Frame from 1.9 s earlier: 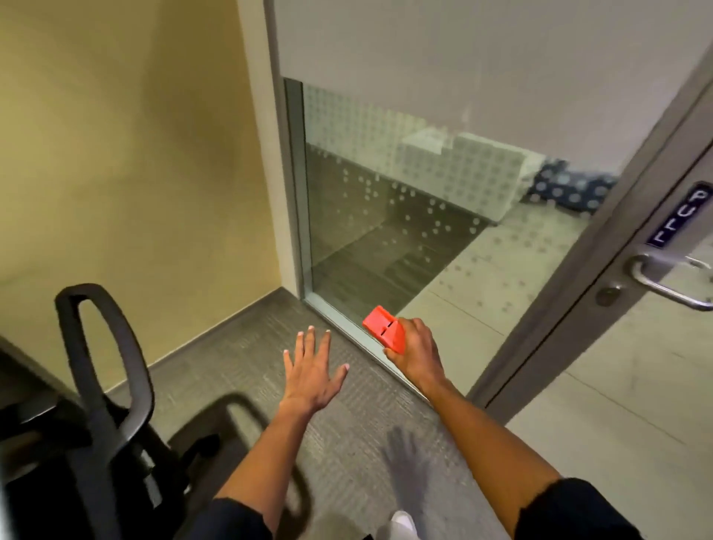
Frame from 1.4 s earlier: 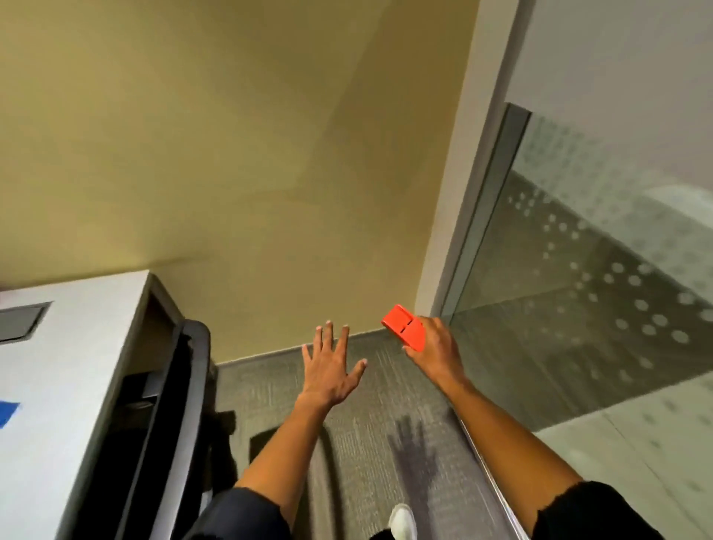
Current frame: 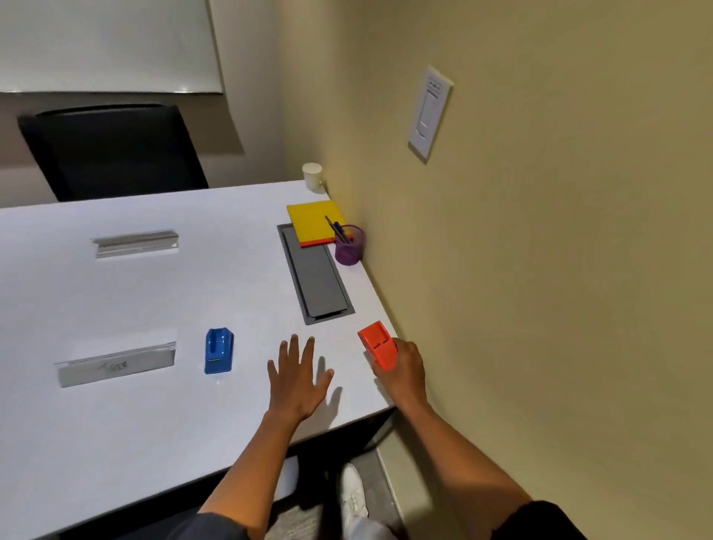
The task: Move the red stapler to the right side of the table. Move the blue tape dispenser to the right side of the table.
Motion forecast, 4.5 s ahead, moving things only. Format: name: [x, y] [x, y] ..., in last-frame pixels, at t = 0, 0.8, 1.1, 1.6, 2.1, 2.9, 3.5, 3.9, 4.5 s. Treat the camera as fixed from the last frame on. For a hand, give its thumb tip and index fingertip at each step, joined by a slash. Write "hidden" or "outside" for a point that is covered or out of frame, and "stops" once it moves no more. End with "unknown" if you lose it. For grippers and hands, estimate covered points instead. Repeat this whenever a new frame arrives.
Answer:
red stapler: [379, 344] [356, 278] [355, 276] [360, 283] stops
blue tape dispenser: [218, 350] [218, 350] [218, 350] [218, 350] [218, 350] [212, 344] [236, 354] [285, 329] [357, 323]
left hand: [330, 365]/[309, 336] [315, 301]/[292, 281] [314, 302]/[293, 283] [298, 305]/[274, 285] [224, 339]/[183, 322] [166, 421]/[117, 416] [195, 382]/[155, 369] [239, 348]/[209, 328] [311, 322]/[290, 299]
right hand: [369, 359]/[386, 345] [351, 286]/[364, 279] [350, 284]/[362, 277] [333, 284]/[353, 268] [258, 318]/[267, 297] [209, 346]/[205, 333] [255, 352]/[246, 338] [298, 333]/[292, 317] [371, 328]/[365, 311]

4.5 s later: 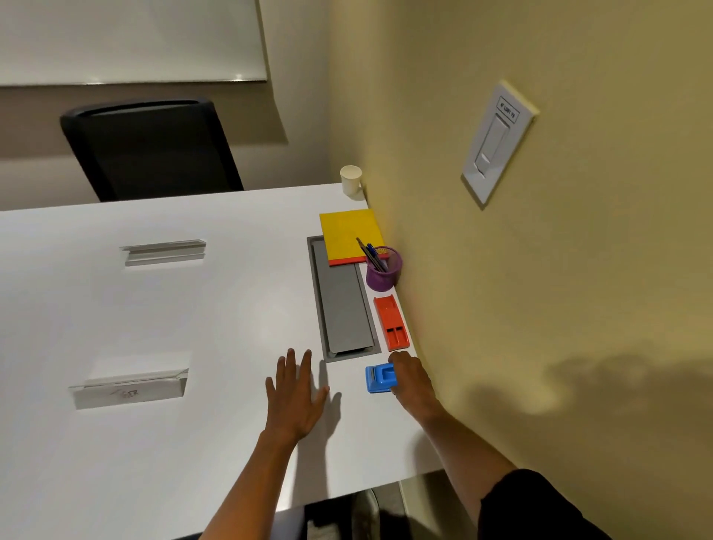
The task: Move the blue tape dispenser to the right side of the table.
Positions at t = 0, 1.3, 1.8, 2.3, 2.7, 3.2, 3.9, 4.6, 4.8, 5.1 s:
blue tape dispenser: [382, 377] [389, 381] [407, 376] stops
left hand: [325, 382]/[304, 349] [313, 398]/[292, 363] [294, 385]/[264, 350] [234, 422]/[188, 390] [92, 511]/[2, 503] outside unknown
right hand: [397, 387]/[392, 364] [402, 391]/[392, 348] [350, 353]/[362, 314] [277, 359]/[291, 314] [173, 404]/[179, 349] outside unknown

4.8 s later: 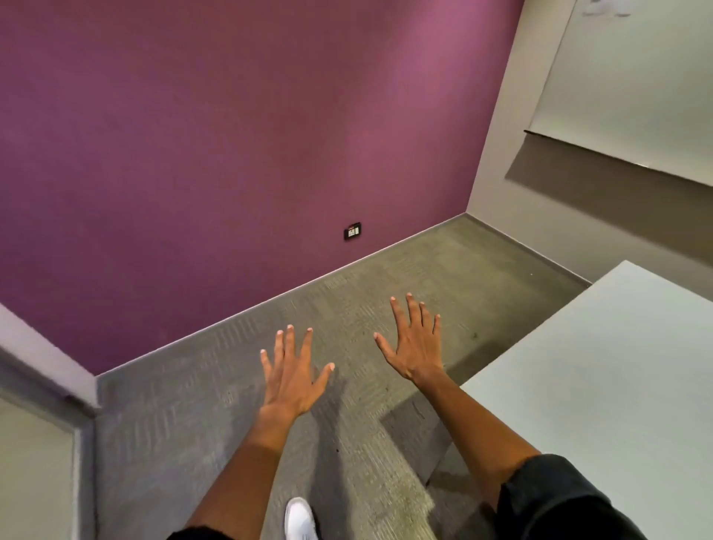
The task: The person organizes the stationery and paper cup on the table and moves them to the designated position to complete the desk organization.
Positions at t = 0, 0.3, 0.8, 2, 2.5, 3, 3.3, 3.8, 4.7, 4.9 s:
left hand: [331, 362]/[307, 327] [358, 277]/[345, 254] [416, 213]/[414, 196] [609, 165]/[622, 158] [675, 180]/[693, 178] outside outside outside outside outside
right hand: [377, 332]/[396, 299] [392, 261]/[412, 240] [448, 213]/[470, 204] [629, 173]/[658, 175] [706, 195]/outside outside outside outside outside outside

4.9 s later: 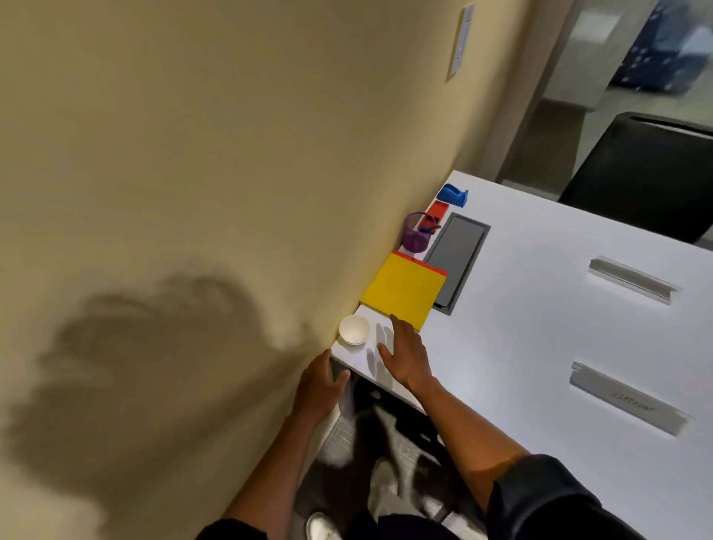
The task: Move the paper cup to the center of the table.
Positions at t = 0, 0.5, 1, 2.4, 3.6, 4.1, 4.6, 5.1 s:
white paper cup: [354, 330] [355, 327] [356, 331] [377, 297] [678, 473] outside outside outside
left hand: [349, 371]/[333, 349] [366, 352]/[346, 337] [371, 342]/[346, 331] [385, 350]/[355, 340] [678, 518]/[650, 452] outside outside outside
right hand: [378, 343]/[393, 315] [361, 316]/[364, 309] [366, 317]/[363, 315] [388, 285]/[388, 285] outside outside outside outside

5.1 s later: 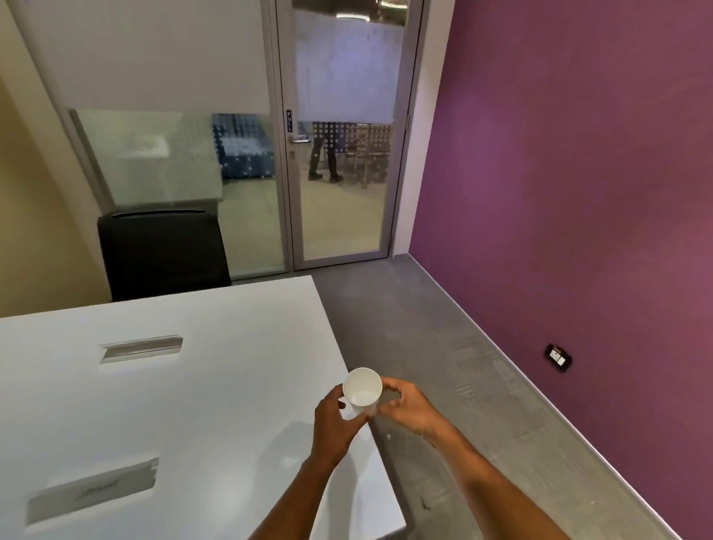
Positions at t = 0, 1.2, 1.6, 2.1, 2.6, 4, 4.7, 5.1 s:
white paper cup: [362, 391] [239, 411] [205, 440] [192, 447] stops
left hand: [376, 413]/[351, 388] [251, 417]/[233, 416] [210, 444]/[201, 439] [202, 450]/[192, 436] [203, 474]/[169, 483] outside unknown
right hand: [364, 412]/[369, 381] [256, 418]/[236, 402] [218, 448]/[198, 433] [204, 456]/[188, 442] [232, 431]/[210, 410] outside/[70, 470] outside outside

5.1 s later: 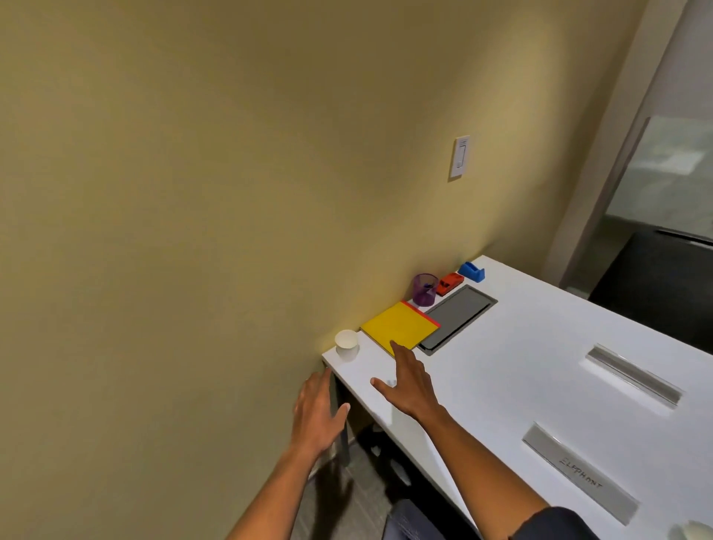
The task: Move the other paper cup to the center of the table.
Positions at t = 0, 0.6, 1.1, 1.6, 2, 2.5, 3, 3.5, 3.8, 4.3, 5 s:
white paper cup: [346, 343] [346, 343] [347, 344] [360, 342] [432, 351] [618, 496] outside hidden hidden hidden outside
left hand: [347, 400]/[324, 366] [340, 370]/[329, 346] [341, 358]/[335, 344] [354, 350]/[352, 340] [422, 361]/[422, 345] [598, 517]/[602, 487] outside unknown
right hand: [371, 379]/[393, 343] [347, 354]/[375, 330] [342, 358]/[365, 341] [353, 347]/[368, 338] [421, 359]/[443, 350] [597, 517]/[646, 512] outside unknown

